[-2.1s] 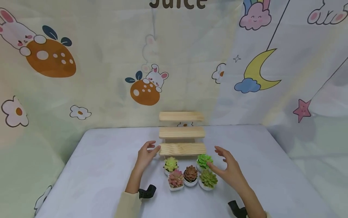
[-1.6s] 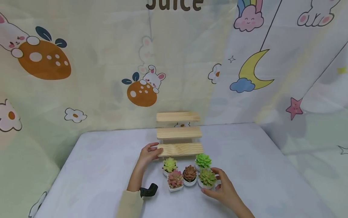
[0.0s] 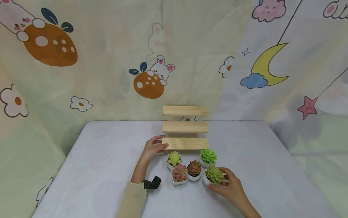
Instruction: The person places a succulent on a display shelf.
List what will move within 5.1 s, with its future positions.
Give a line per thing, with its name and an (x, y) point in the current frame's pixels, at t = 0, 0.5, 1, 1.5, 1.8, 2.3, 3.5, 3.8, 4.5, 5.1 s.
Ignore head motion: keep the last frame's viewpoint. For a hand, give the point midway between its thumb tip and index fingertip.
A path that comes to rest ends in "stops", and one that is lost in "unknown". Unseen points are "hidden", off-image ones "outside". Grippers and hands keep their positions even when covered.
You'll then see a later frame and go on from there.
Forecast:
olive-green succulent in round white pot: (214, 176) (212, 173) (204, 169) (198, 160) (193, 154) (187, 146) (181, 137) stops
right hand: (215, 178) (211, 175) (203, 170) (197, 161) (194, 155) (188, 147) (180, 139) stops

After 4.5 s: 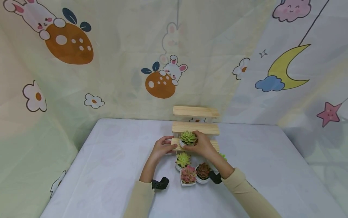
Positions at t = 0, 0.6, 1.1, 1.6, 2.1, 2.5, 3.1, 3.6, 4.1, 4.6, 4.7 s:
right hand: (188, 141) (190, 141) (198, 143) (211, 146) (219, 153) (218, 159) (218, 163) (219, 164) (221, 163) (221, 158) (221, 157)

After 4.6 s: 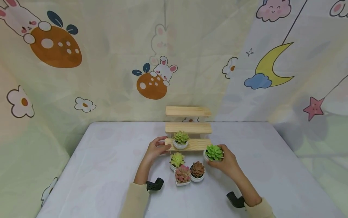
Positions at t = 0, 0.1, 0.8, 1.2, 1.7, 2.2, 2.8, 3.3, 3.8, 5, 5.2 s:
bright green succulent in round white pot: (214, 154) (214, 153) (210, 146) (206, 143) (202, 140) stops
right hand: (214, 156) (214, 155) (210, 148) (207, 145) (203, 141) (204, 141) (205, 142) (208, 149) (203, 162) (197, 171) (197, 169)

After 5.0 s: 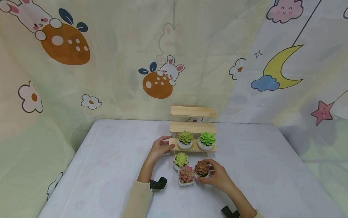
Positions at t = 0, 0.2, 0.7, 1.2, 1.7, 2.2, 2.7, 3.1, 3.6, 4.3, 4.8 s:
brown succulent in round white pot: (202, 170) (203, 169) (207, 166) (210, 155) (209, 140) (201, 127) (193, 120) (191, 120) (189, 122) stops
right hand: (201, 172) (201, 170) (206, 167) (209, 155) (208, 141) (201, 126) (192, 121) (189, 120) (188, 123) (189, 123) (191, 123)

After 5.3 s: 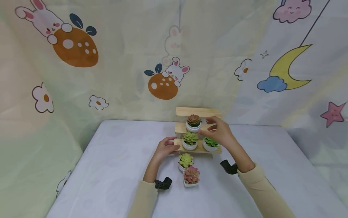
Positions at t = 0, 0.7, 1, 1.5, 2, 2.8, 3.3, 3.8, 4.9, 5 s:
pink succulent in square white pot: (191, 176) (191, 176) (191, 176) (191, 176) (192, 176) (198, 175) (209, 165) (218, 142) (215, 122) (215, 122)
right hand: (204, 125) (203, 144) (202, 154) (194, 171) (190, 178) (195, 177) (207, 165) (218, 144) (214, 122) (214, 123)

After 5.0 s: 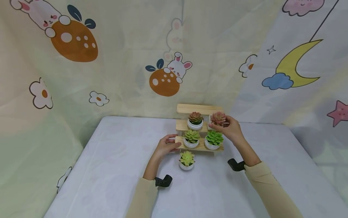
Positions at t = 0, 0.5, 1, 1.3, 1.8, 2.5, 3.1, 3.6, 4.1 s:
right hand: (216, 121) (215, 122) (217, 122) (221, 122) (227, 134) (198, 159) (189, 160) (188, 163) (190, 166)

